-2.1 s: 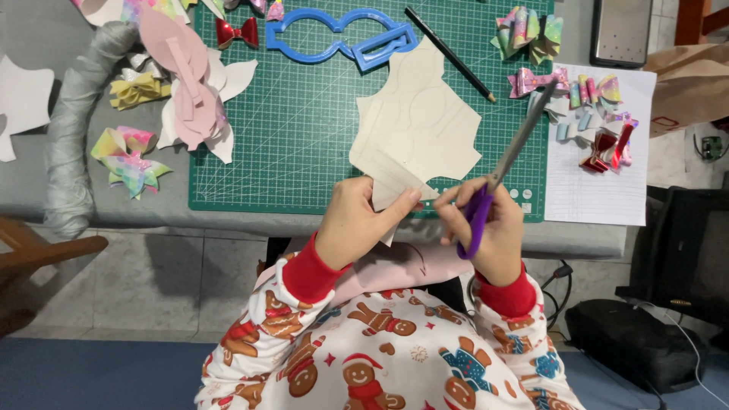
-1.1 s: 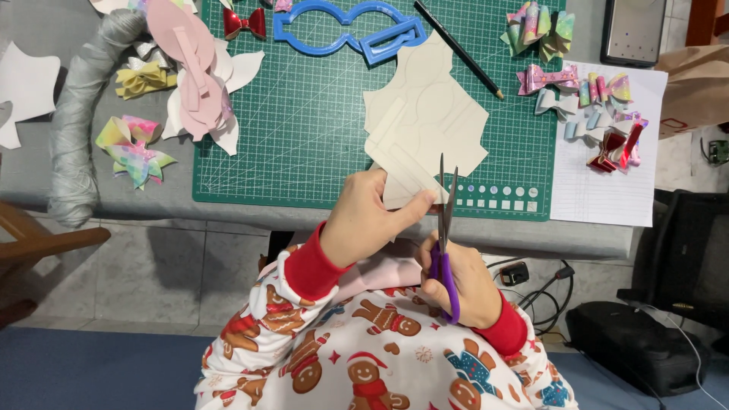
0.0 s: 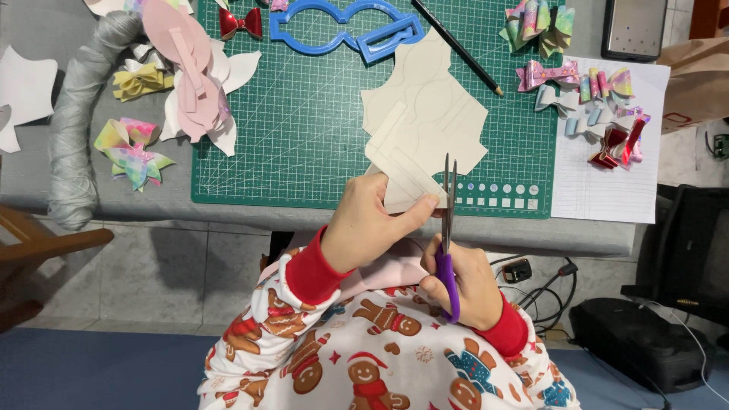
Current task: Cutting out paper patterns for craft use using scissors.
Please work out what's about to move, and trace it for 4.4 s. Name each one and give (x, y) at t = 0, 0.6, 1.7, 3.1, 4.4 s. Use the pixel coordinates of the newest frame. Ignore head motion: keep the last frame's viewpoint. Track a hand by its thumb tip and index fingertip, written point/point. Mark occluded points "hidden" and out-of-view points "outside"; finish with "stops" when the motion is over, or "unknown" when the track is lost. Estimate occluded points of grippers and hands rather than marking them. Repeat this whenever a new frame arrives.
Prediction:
purple-handled scissors: (445, 241) (498, 200) (461, 159) (475, 237) (435, 244)
small cream pattern piece: (401, 169) (373, 166) (374, 166) (428, 158) (447, 174)
left hand: (433, 201)/(412, 217) (397, 193)/(374, 210) (392, 190)/(371, 190) (415, 174)/(417, 173) (420, 202)/(423, 200)
right hand: (417, 283)/(431, 274) (442, 220)/(467, 222) (454, 179)/(467, 177) (454, 272)/(441, 275) (412, 285)/(416, 272)

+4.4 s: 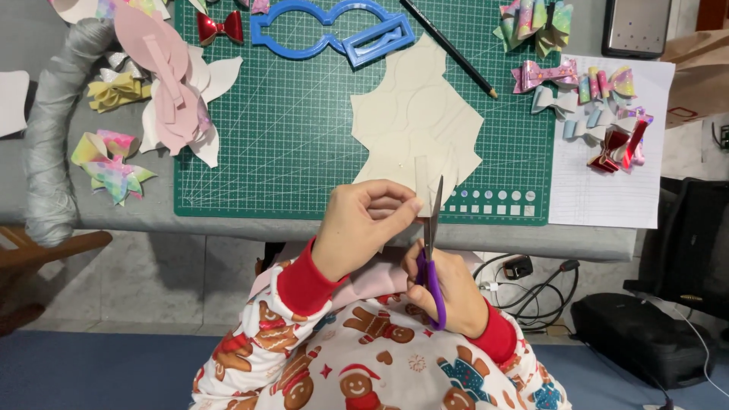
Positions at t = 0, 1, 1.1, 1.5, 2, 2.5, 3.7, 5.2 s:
small cream pattern piece: (440, 177) (444, 178) (444, 178) (445, 178) (446, 180) (447, 184) (448, 190) (445, 198)
narrow yellow strip with cream back: (423, 186) (425, 186) (425, 186) (425, 186) (426, 188) (425, 194) (421, 205) (424, 216)

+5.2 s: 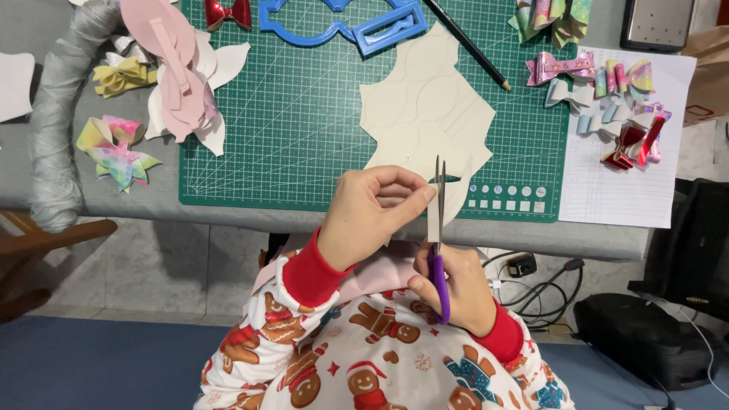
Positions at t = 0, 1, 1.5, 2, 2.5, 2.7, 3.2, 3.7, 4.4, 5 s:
purple-handled scissors: (439, 246) (416, 223) (460, 163) (469, 168) (469, 168) (469, 168) (469, 168) (469, 172) (519, 210) (542, 190)
small cream pattern piece: (454, 196) (435, 173) (395, 195) (395, 195) (395, 195) (395, 195) (395, 195) (395, 195) (421, 183) (424, 190)
narrow yellow strip with cream back: (433, 213) (401, 190) (375, 195) (443, 225) (593, 104) (581, 100) (574, 97) stops
left hand: (424, 194)/(426, 193) (394, 173)/(396, 169) (368, 176)/(373, 172) (442, 215)/(442, 225) (388, 234)/(395, 221) (347, 234)/(354, 219) (312, 227)/(317, 212) (376, 205)/(366, 180) (407, 210)/(399, 186) (414, 219)/(412, 209)
right hand: (406, 280)/(424, 277) (394, 255)/(410, 263) (482, 207)/(473, 161) (454, 240)/(439, 238) (598, 109)/(620, 78) (589, 100)/(617, 71) (586, 142)/(607, 128) (495, 213)/(490, 173) (485, 221)/(505, 207) (484, 196)/(506, 195)

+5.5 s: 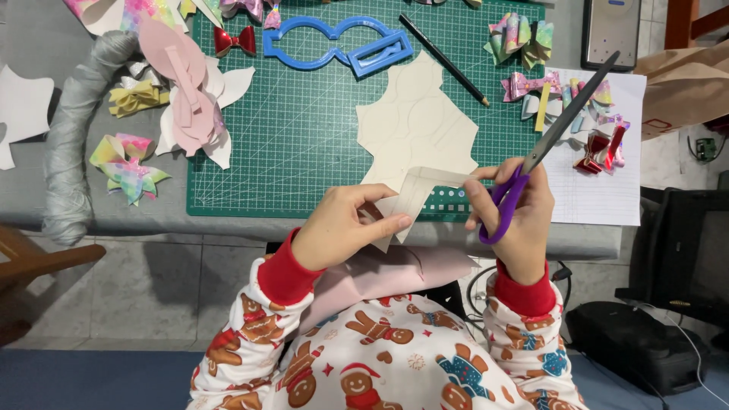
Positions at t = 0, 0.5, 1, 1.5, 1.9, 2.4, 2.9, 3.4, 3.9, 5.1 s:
purple-handled scissors: (527, 166) (540, 150) (459, 244) (427, 259) (430, 254) (432, 252) stops
small cream pattern piece: (412, 195) (419, 190) (403, 170) (412, 166) (415, 172) (418, 173) (419, 174) (421, 174) (422, 174) (427, 178)
left hand: (405, 222)/(402, 211) (407, 216)/(409, 209) (399, 193)/(399, 189) (412, 192)/(400, 195) (416, 195)/(403, 199) (419, 198)/(404, 201) (419, 200)/(400, 207) (420, 200)/(408, 199) (422, 201)/(408, 203) (427, 212)/(417, 217)
right hand: (470, 180)/(501, 179) (479, 162)/(511, 163) (425, 285)/(436, 264) (409, 304)/(414, 286) (410, 295)/(414, 280) (408, 293)/(416, 281) (410, 293)/(418, 284) (409, 293)/(419, 285) (409, 293)/(420, 286) (408, 292)/(423, 289)

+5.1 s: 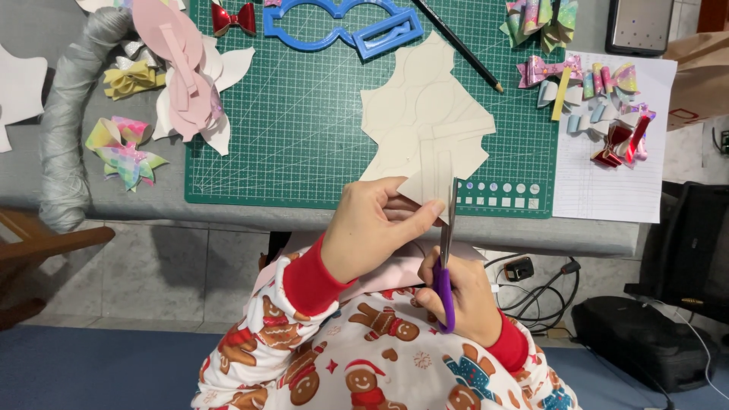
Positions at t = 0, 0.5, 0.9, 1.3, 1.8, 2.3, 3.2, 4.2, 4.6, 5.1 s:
small cream pattern piece: (435, 177) (436, 177) (432, 173) (440, 179) (442, 180) (446, 186) (445, 188) (445, 204) (442, 204) (443, 222)
left hand: (434, 212)/(424, 216) (434, 214)/(414, 223) (432, 203)/(423, 196) (435, 209)/(431, 200) (435, 210)/(434, 200) (442, 208)/(433, 201) (441, 210)/(438, 201) stops

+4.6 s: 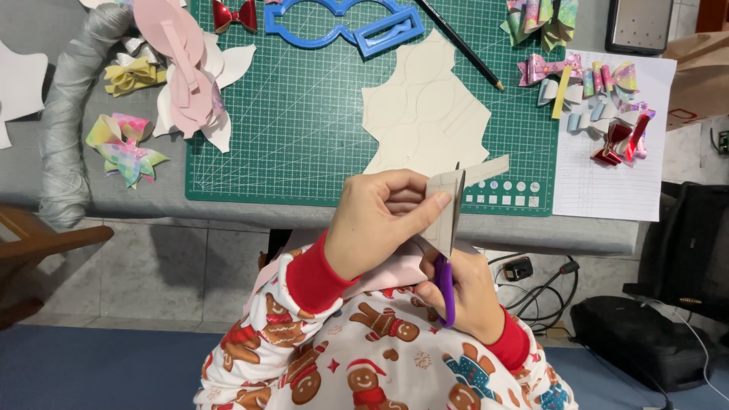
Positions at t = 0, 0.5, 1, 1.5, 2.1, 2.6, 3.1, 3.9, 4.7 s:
purple-handled scissors: (447, 253) (452, 249) (453, 248) (455, 244) (455, 243) (458, 238) (471, 239) (473, 236) (481, 171)
small cream pattern piece: (442, 203) (443, 221) (445, 224) (448, 222) (449, 217) (410, 210) (398, 217) (399, 214) (414, 186)
left hand: (440, 203)/(440, 199) (442, 205)/(443, 203) (445, 209)/(447, 205) (446, 214)/(449, 210) (448, 216)/(450, 208) (437, 195)/(430, 192) (426, 207)/(423, 205) (430, 210)/(422, 201) (440, 210)/(423, 164)
right hand: (414, 286)/(428, 280) (416, 283)/(432, 276) (419, 284)/(433, 279) (423, 279)/(435, 271) (426, 278)/(437, 269) (437, 289)/(453, 272) (466, 294)/(489, 279) (470, 291)/(493, 281) (445, 202)/(450, 200)

